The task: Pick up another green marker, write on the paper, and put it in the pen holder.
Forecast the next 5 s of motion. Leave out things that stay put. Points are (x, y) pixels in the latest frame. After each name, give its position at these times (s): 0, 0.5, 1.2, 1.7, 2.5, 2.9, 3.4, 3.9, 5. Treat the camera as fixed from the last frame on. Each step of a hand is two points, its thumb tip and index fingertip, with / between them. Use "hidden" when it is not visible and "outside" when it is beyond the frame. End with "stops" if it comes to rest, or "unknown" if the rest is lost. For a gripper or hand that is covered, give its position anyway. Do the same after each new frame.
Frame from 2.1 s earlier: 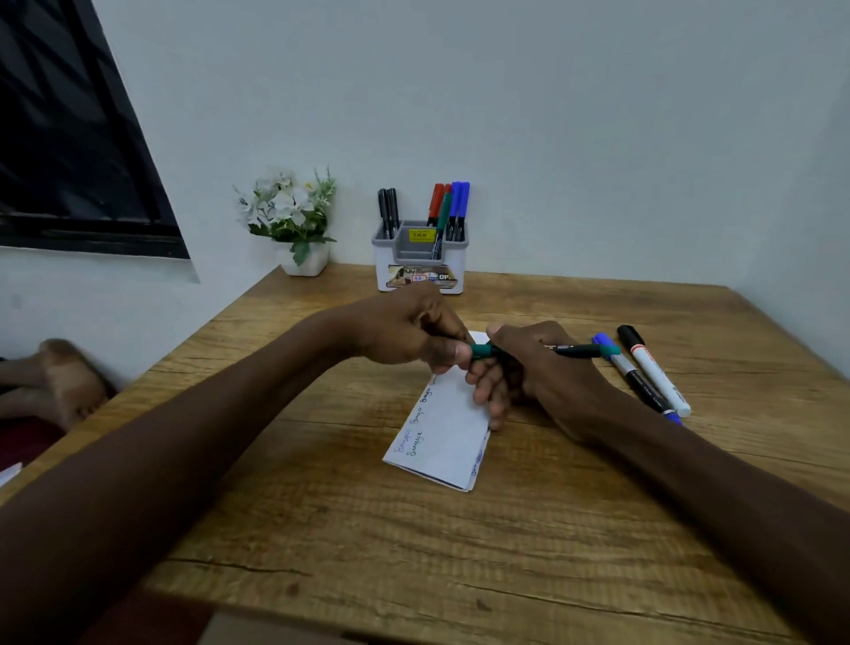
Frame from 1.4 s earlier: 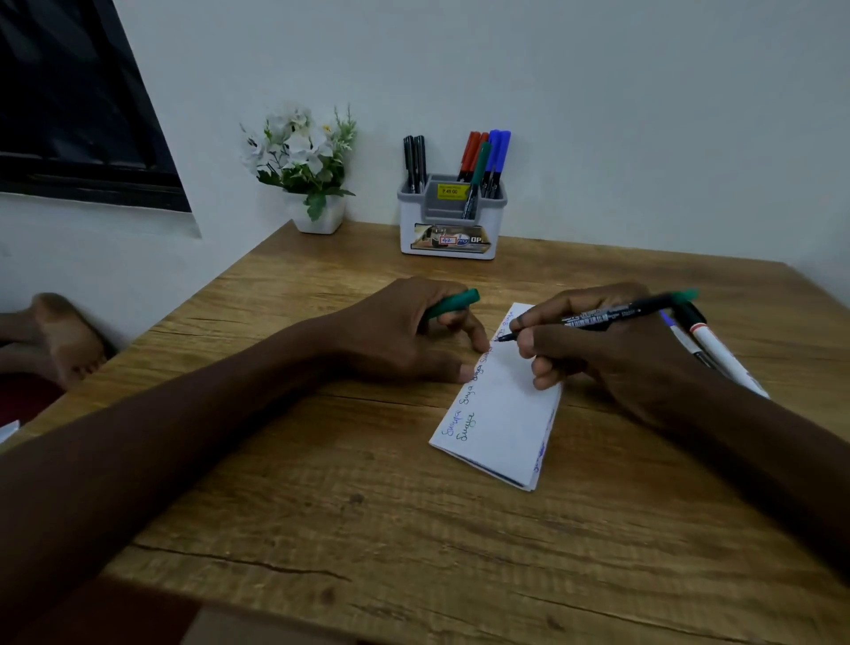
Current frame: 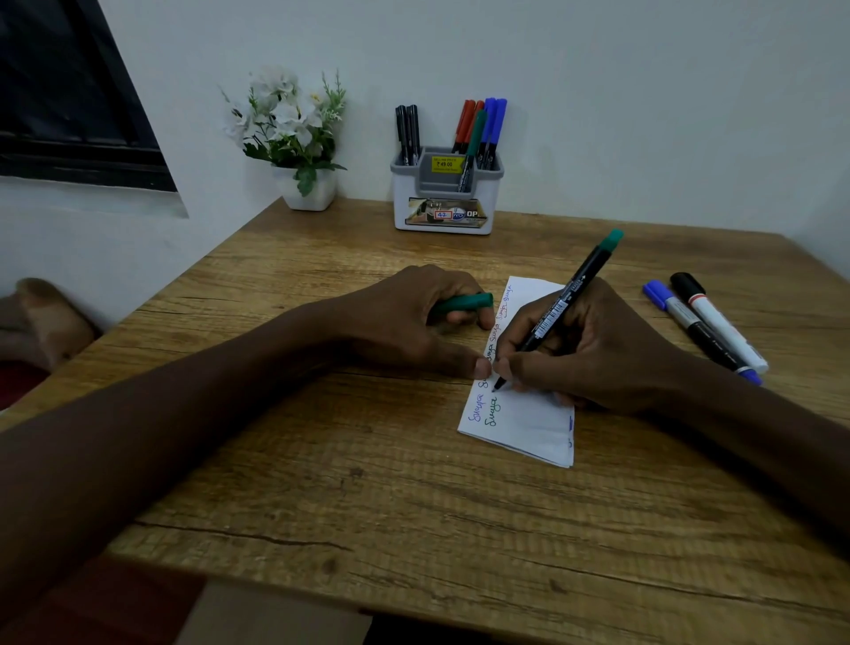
green thin marker: (560, 307) (562, 303) (562, 298) (563, 295) (588, 268) (608, 260) (557, 279) (538, 287) (443, 143)
green marker cap: (466, 302) (467, 302) (468, 301) (468, 302) (466, 303) (475, 293) (472, 295) (469, 289) (434, 111)
left hand: (487, 366)/(481, 322) (486, 364)/(481, 319) (488, 365)/(485, 326) (487, 367)/(483, 325) (501, 352)/(483, 327) (487, 293)/(481, 321) (486, 296)/(486, 316) (492, 290)/(486, 307) (447, 133)/(436, 136)
right hand: (502, 363)/(505, 367) (508, 358)/(508, 364) (506, 350)/(511, 356) (509, 349)/(513, 355) (520, 308)/(523, 307) (578, 243)/(546, 271) (550, 266)/(542, 282) (535, 289)/(525, 283) (523, 301)/(513, 283)

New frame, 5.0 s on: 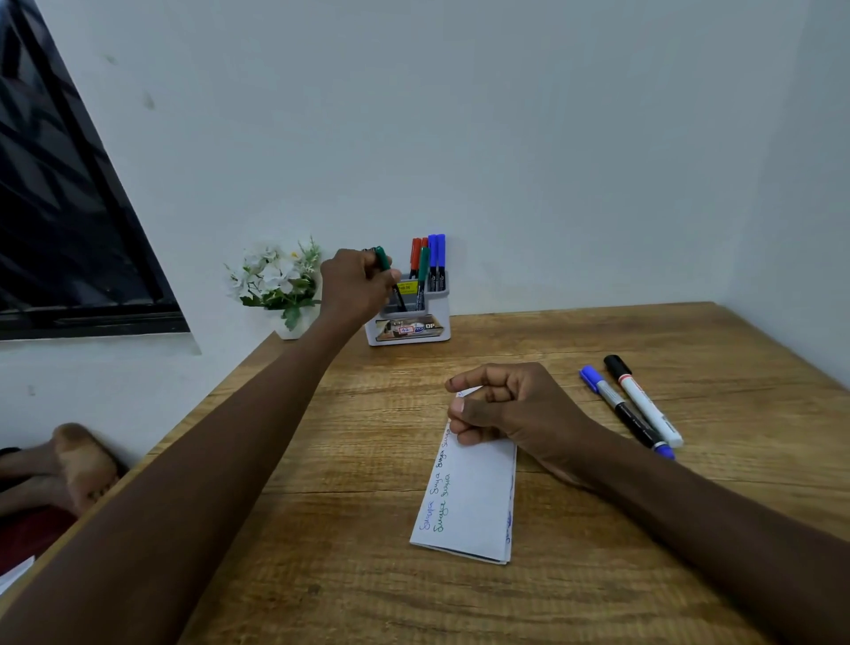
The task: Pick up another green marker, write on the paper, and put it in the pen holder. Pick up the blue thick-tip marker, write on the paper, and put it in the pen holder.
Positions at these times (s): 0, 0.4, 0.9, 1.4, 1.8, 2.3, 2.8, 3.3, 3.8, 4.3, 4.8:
green thin marker: (392, 279) (403, 279) (414, 279) stops
green marker cap: (381, 258) (399, 262) (415, 264) stops
blue thick-tip marker: (626, 412) (626, 412) (626, 412) (626, 412) (626, 412) (626, 412) (602, 406) (530, 374) (517, 388) (540, 380) (493, 385)
blue marker cap: (591, 378) (591, 378) (591, 378) (591, 378) (591, 378) (591, 378) (570, 367) (468, 369) (451, 394) (418, 394) (423, 402)
left hand: (395, 271)/(388, 273) (411, 278)/(398, 284) (405, 287)/(399, 281) (408, 294)/(407, 287) (532, 347)/(533, 340) (588, 376)/(604, 356) (565, 376)/(582, 363) (474, 376)/(485, 364) (452, 384)/(444, 421) (451, 441)/(439, 428) (449, 453)/(422, 429)
right hand: (455, 409)/(450, 392) (454, 410)/(450, 393) (454, 411)/(449, 393) (455, 412)/(448, 394) (455, 415)/(448, 410) (455, 415)/(449, 408) (452, 418)/(445, 412) (492, 337)/(487, 396) (479, 364)/(463, 416) (475, 378)/(471, 376) (467, 407)/(466, 404)

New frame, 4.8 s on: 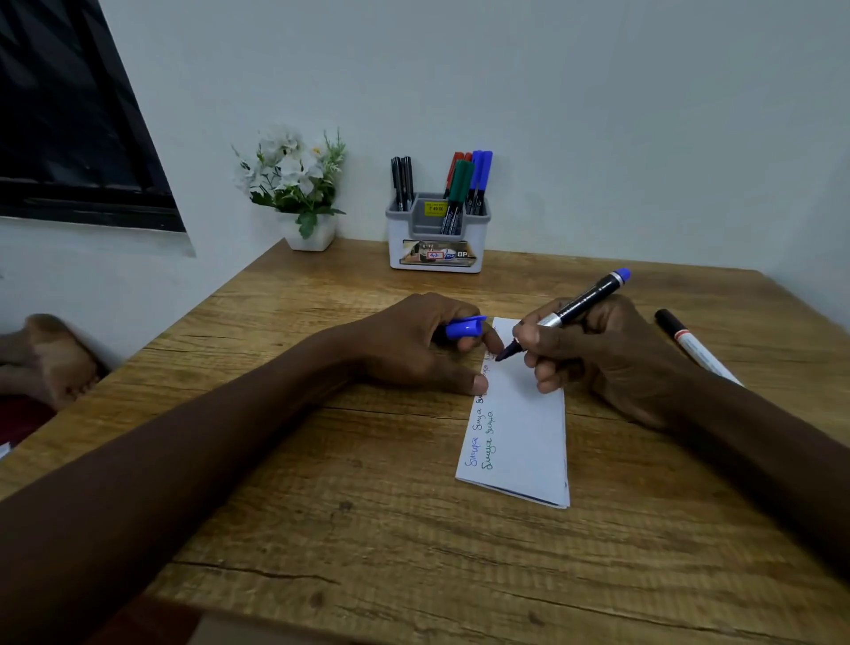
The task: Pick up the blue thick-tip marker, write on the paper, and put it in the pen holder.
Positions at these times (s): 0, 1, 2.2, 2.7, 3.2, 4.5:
blue thick-tip marker: (567, 314) (546, 334) (542, 335) (544, 330) (543, 328) (543, 322)
left hand: (488, 385)/(461, 356) (480, 382)/(475, 351) (485, 384)/(481, 345) (485, 385)/(471, 357) (483, 386)/(466, 357) (482, 382)/(475, 352)
right hand: (526, 336)/(519, 335) (505, 371)/(506, 372) (504, 374)/(507, 372) (506, 367)/(508, 368) (504, 364)/(510, 364) (503, 352)/(509, 355)

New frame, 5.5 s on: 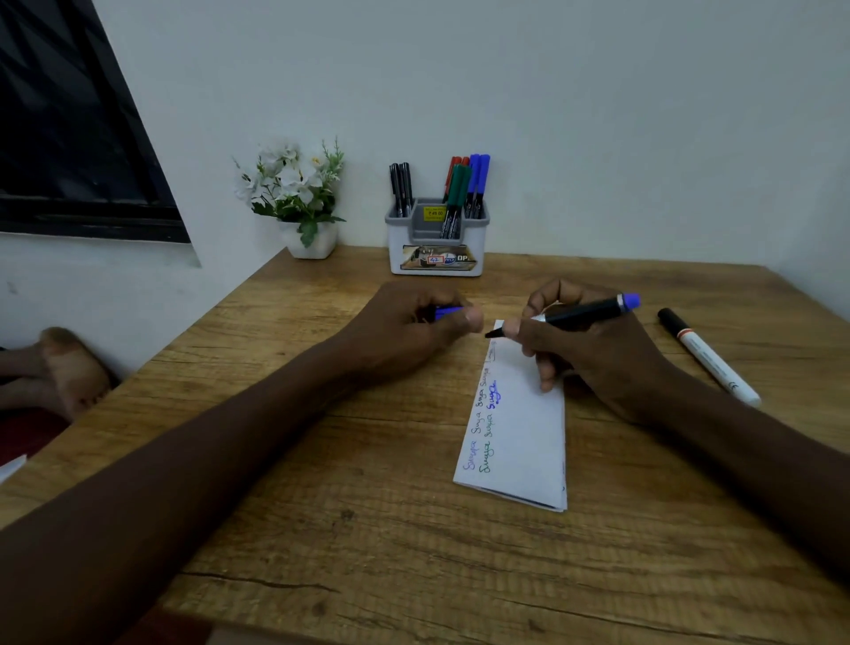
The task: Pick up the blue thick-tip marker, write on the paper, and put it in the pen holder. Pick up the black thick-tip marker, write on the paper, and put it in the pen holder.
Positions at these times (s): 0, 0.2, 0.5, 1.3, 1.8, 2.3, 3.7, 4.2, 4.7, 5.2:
blue thick-tip marker: (564, 317) (566, 301) (564, 301) (514, 326) (454, 265) (426, 304) (432, 181) (450, 203) stops
blue marker cap: (452, 314) (458, 321) (462, 317) (455, 324) (430, 215) (435, 326) (430, 147) (455, 184) stops
left hand: (477, 312)/(482, 324) (473, 332)/(481, 316) (470, 338)/(477, 310) (470, 340)/(471, 321) (430, 245)/(421, 236) (400, 291)/(446, 264) (443, 199)/(424, 197) (434, 202)/(422, 192) (582, 259)/(585, 249) (676, 334)/(720, 339)
right hand: (510, 327)/(526, 324) (534, 300)/(533, 306) (564, 291)/(541, 298) (527, 326)/(521, 325) (531, 295)/(518, 289) (501, 338)/(499, 323) (503, 340)/(500, 334) (503, 340)/(500, 334) (502, 343)/(503, 337) (544, 344)/(542, 324)

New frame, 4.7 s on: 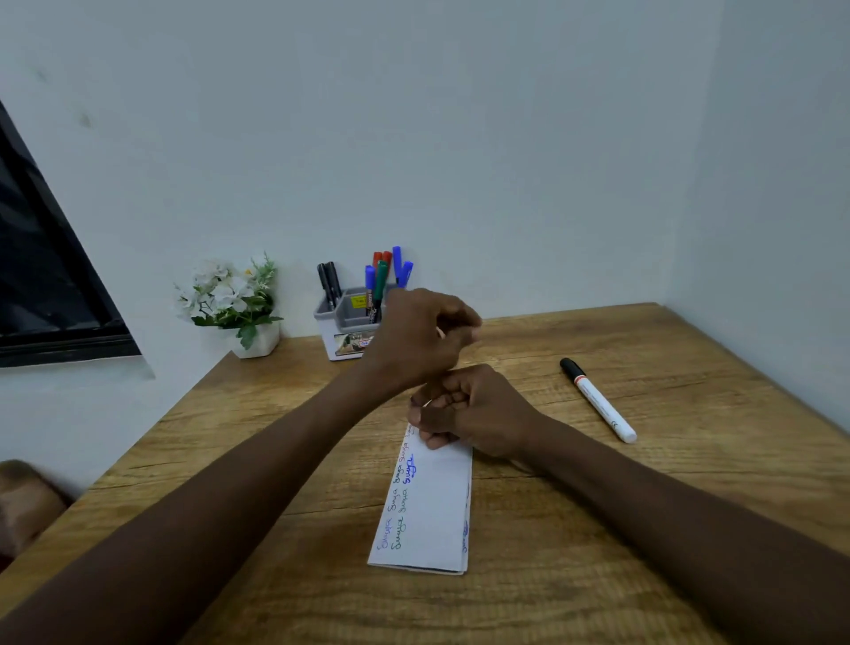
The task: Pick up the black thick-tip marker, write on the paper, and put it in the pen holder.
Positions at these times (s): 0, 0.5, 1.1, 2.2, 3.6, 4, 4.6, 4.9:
black thick-tip marker with white barrel: (598, 399) (601, 403) (499, 334) (454, 384) (470, 386) (498, 368) (457, 389) (444, 395)
black marker cap: (571, 370) hidden hidden hidden (426, 394) (410, 393) (388, 393) (387, 395)
folded white paper: (428, 489) (428, 489) (428, 489) (428, 489) (428, 489) (428, 489) (427, 509) (428, 510)
left hand: (472, 331)/(475, 322) (570, 382)/(609, 380) (475, 342)/(491, 333) (434, 383)/(429, 412) (423, 386)/(404, 430) (358, 362)/(359, 403) (412, 448)/(393, 423) (408, 450)/(389, 425)
right hand: (409, 419)/(414, 412) (459, 409)/(461, 389) (423, 410)/(422, 404) (423, 363)/(467, 412) (422, 374)/(431, 419) (451, 350)/(452, 390) (419, 420)/(434, 418) (418, 428)/(425, 430)

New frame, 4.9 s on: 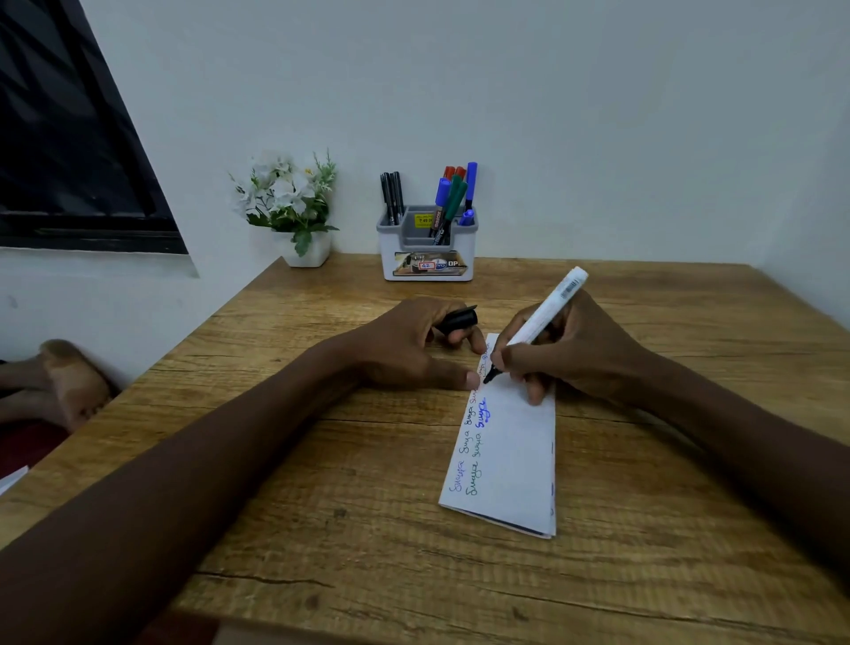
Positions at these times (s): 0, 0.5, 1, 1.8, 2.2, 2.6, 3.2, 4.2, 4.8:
black thick-tip marker with white barrel: (538, 323) (530, 329) (531, 328) (533, 321) (533, 318) (532, 316) (537, 311) (552, 296) (510, 318)
left hand: (480, 377)/(459, 350) (475, 381)/(453, 348) (475, 381)/(453, 349) (477, 382)/(458, 346) (477, 381)/(456, 347) (476, 379)/(457, 345) (478, 382)/(460, 349) (475, 319)/(488, 328) (474, 334)/(479, 339)
right hand: (498, 355)/(503, 359) (493, 367)/(497, 364) (498, 362)/(501, 362) (499, 354)/(505, 357) (498, 350)/(505, 355) (496, 345)/(505, 353) (499, 343)/(507, 350) (556, 287)/(533, 294) (523, 310)/(521, 315)

